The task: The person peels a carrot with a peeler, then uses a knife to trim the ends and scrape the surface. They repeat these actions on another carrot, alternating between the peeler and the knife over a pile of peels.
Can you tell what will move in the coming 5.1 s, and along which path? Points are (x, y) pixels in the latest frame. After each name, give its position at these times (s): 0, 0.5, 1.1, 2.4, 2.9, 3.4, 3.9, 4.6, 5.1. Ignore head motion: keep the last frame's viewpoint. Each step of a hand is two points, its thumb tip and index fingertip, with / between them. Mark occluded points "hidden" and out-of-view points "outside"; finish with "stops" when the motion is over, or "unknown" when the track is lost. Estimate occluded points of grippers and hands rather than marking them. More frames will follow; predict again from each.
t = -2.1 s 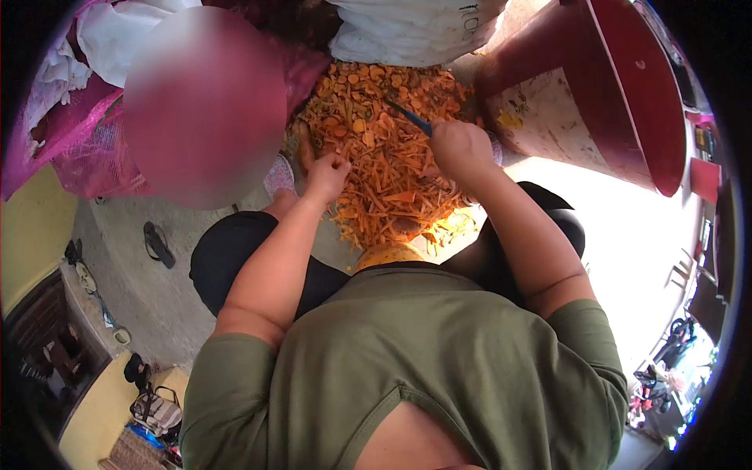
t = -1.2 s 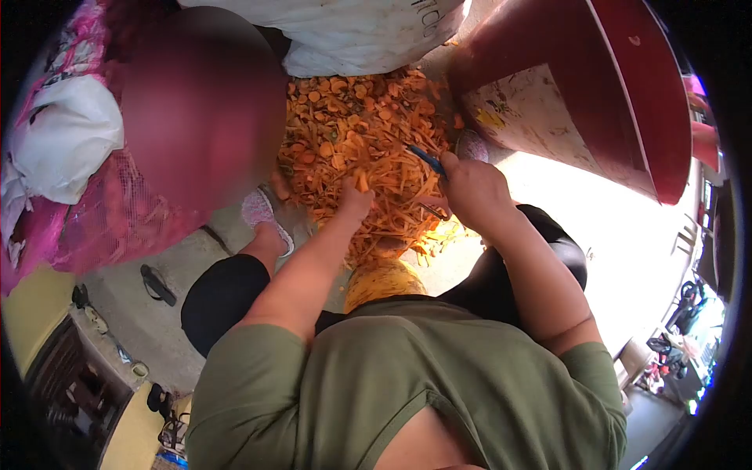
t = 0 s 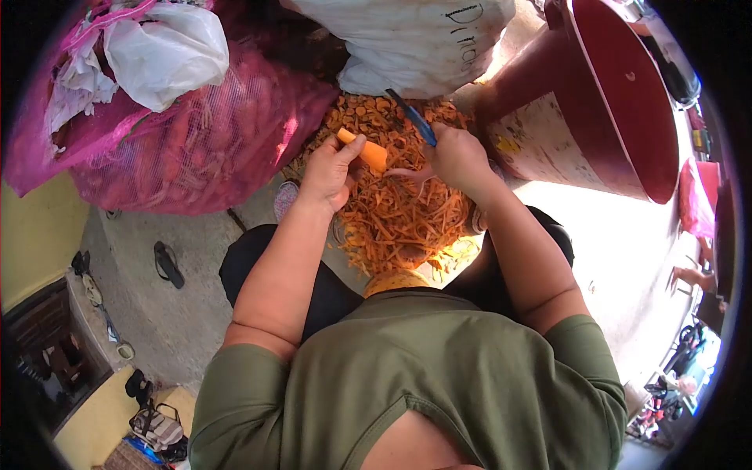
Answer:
blue utility knife: (418, 122) (386, 135) (385, 152) (408, 169) (381, 186) (335, 217) hidden hidden (379, 224)
pink Y-shaped peeler: (411, 175) (393, 182) (397, 198) hidden hidden (359, 220) (378, 164) (397, 220) (414, 192)
short peeled carrot: (363, 149) (376, 149) (348, 144) (457, 102) hidden hidden hidden hidden hidden
long carrot: (317, 179) (317, 179) (317, 179) (317, 179) (317, 179) (317, 179) (313, 166) (320, 173) (346, 153)
left hand: (360, 135)/(360, 136) (383, 163)/(377, 156) (360, 153)/(350, 150) (461, 124)/(453, 109) (549, 103)/(543, 104) (321, 201)/(312, 203) (324, 191)/(320, 187) (321, 184)/(323, 178) (346, 166)/(345, 158)
right hand: (427, 152)/(438, 146) (394, 160)/(405, 149) (395, 193)/(411, 162) (433, 189)/(434, 182) (438, 174)/(430, 166) (394, 227)/(349, 201) (370, 179)/(398, 177) (378, 224)/(360, 182) (429, 233)/(420, 202)

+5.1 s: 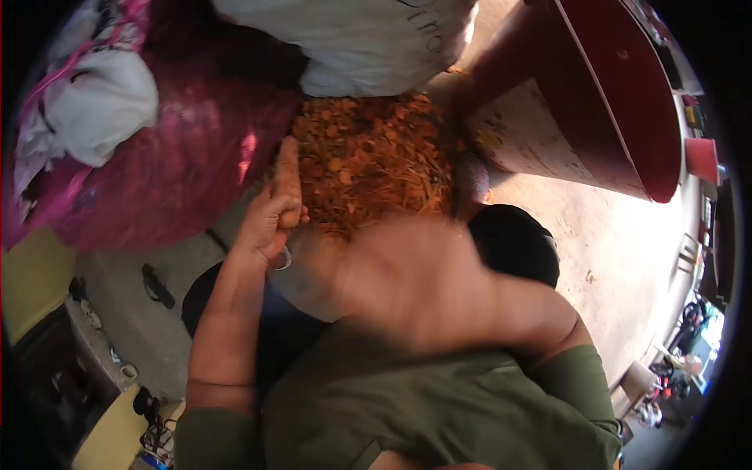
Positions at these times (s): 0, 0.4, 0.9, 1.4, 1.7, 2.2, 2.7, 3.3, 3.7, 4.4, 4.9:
blue utility knife: (280, 308) (341, 127) (343, 130) (365, 122) (411, 90) (426, 75) (448, 74) (405, 98) (338, 148) (416, 93) (401, 90)
pink Y-shaped peeler: (323, 261) (340, 223) (336, 223) (353, 209) (384, 166) (376, 130) (409, 138) (385, 173) (343, 242) (385, 165) (373, 162)
long carrot: (287, 182) (323, 194) (316, 208) (320, 228) (314, 226) (321, 214) (330, 227) (318, 236) (326, 227) (325, 234) (324, 233)
left hand: (293, 193)/(296, 181) (305, 187)/(330, 183) (308, 195)/(330, 197) (312, 199)/(335, 204) (306, 203)/(331, 208) (311, 193)/(335, 201) (323, 205)/(349, 216) (318, 207)/(340, 216) (319, 201)/(347, 204) (323, 208)/(348, 211) (321, 205)/(343, 212)
right hand: (348, 307)/(327, 278) (357, 170)/(361, 149) (344, 168)/(349, 150) (362, 150)/(368, 131) (401, 113)/(413, 102) (406, 94)/(422, 86) (416, 102)/(436, 97) (396, 116)/(412, 110) (337, 179)/(350, 168) (400, 115)/(413, 106) (388, 115)/(408, 104)

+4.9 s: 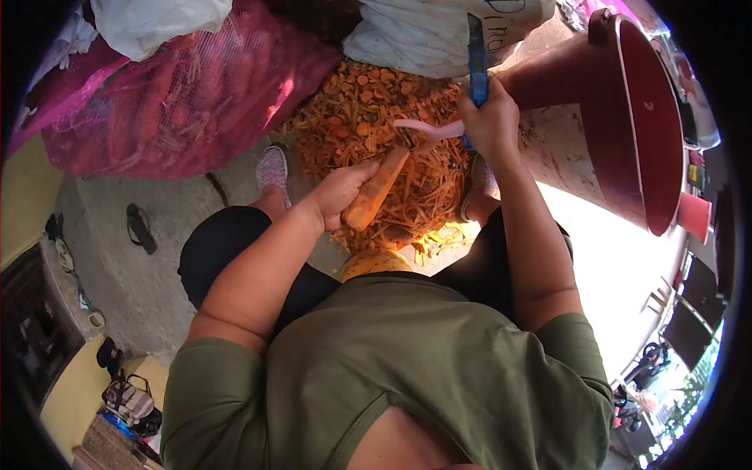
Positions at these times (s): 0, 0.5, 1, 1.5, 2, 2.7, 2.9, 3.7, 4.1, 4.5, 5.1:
blue utility knife: (478, 78) (463, 92) (496, 80) (477, 82) (508, 73) (502, 80) (455, 95) (419, 111) (436, 98) (474, 74) (491, 83)
pink Y-shaped peeler: (434, 133) (432, 159) (452, 133) (436, 143) (458, 119) (454, 128) (427, 164) (397, 199) (412, 179) (429, 137) (447, 137)
left hand: (377, 160)/(394, 172) (387, 163)/(406, 171) (384, 157)/(402, 167) (382, 165)/(399, 176) (374, 160)/(393, 175) (383, 157)/(406, 169) (386, 159)/(405, 164) (383, 153)/(401, 172) (385, 155)/(407, 163) (380, 161)/(397, 168) (387, 154)/(405, 166)
right hand: (462, 95)/(478, 91) (455, 105)/(465, 100) (476, 90)/(487, 92) (462, 97)/(471, 98) (485, 85)/(494, 90) (479, 89)/(487, 94) (441, 112)/(452, 110) (408, 137)/(419, 131) (425, 121)/(436, 115) (459, 96)/(474, 98) (470, 99)/(482, 97)

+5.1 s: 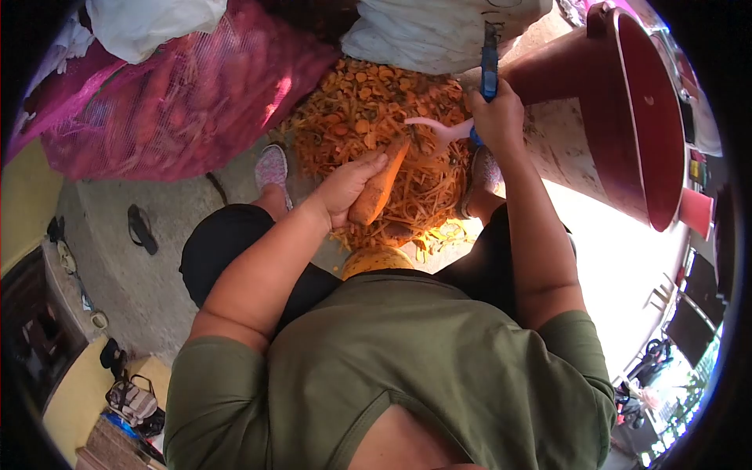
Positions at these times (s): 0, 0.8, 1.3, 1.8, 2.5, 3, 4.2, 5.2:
blue utility knife: (489, 78) (449, 88) (470, 79) (476, 78) (413, 109) (486, 77) (501, 77) (412, 155)
pink Y-shaped peeler: (445, 133) (424, 156) (436, 140) (440, 137) (399, 195) (443, 128) (454, 126) (430, 217)
long carrot: (380, 183) (376, 198) (378, 190) (377, 189) (374, 182) (380, 193) (381, 188) (370, 173)
left hand: (384, 150)/(403, 162) (385, 159)/(405, 172) (381, 159)/(401, 167) (378, 159)/(397, 167) (376, 155)/(396, 165) (384, 162)/(397, 165) (399, 184)/(395, 163) (390, 162)/(381, 148)
right hand: (468, 94)/(480, 91) (434, 105)/(447, 101) (455, 95)/(468, 92) (461, 92)/(472, 88) (411, 130)/(420, 121) (469, 87)/(478, 87) (478, 93)/(487, 95) (429, 186)/(438, 174)

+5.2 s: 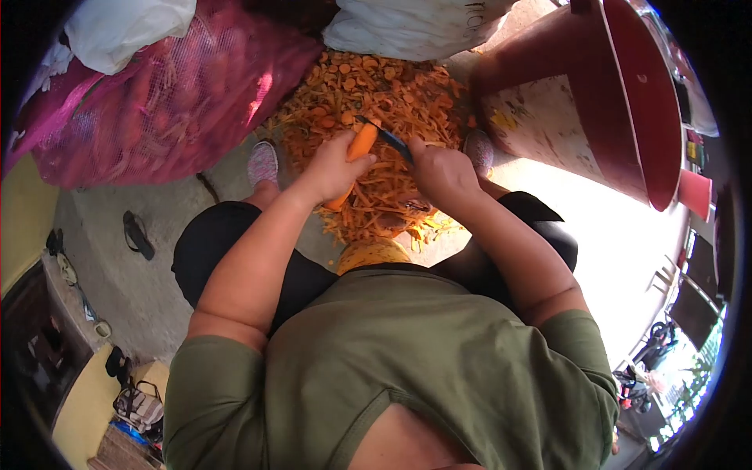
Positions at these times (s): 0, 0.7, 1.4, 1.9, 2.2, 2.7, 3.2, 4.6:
blue utility knife: (395, 141) (399, 127) (401, 108) (476, 69) (461, 74) (393, 129) (395, 125) (404, 143)
pink Y-shaped peeler: (417, 204) (367, 187) (384, 178) (441, 114) (427, 133) (400, 170) (408, 174) hidden
long carrot: (351, 162) (341, 121) (359, 150) (367, 159) (369, 162) (346, 140) (346, 134) (489, 88)
left hand: (371, 150)/(362, 136) (322, 97)/(329, 96) (377, 156)/(381, 132) (371, 178)/(361, 154) (368, 181)/(361, 152) (371, 148)/(361, 144) (366, 149)/(354, 142) (522, 96)/(511, 78)
right hand: (413, 172)/(423, 159) (378, 152)/(388, 142) (393, 134)/(397, 118) (462, 92)/(473, 87) (450, 89)/(463, 86) (401, 153)/(421, 147) (409, 149)/(422, 144) (421, 159)/(424, 161)

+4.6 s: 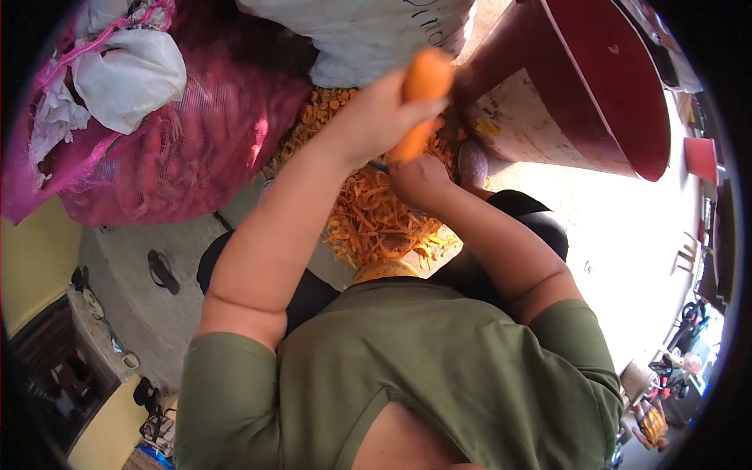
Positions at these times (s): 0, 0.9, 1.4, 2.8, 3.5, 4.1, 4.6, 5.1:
blue utility knife: (381, 167) (377, 154) (379, 164) (388, 135) (404, 132) (419, 130) (406, 144) (407, 121)
left hand: (447, 103)/(443, 88) (227, 248)/(230, 245) (241, 248)/(236, 248) (328, 177)/(325, 179) (519, 192)/(511, 185) (440, 250)/(430, 254) (433, 204)/(426, 209) (502, 180)/(492, 184)
right hand: (397, 179)/(401, 180) (401, 169)/(403, 169) (402, 177)/(403, 175) (404, 153)/(407, 150) (397, 173)/(400, 173) (440, 150)/(440, 148) (432, 157)/(433, 152) (419, 138)/(433, 134)

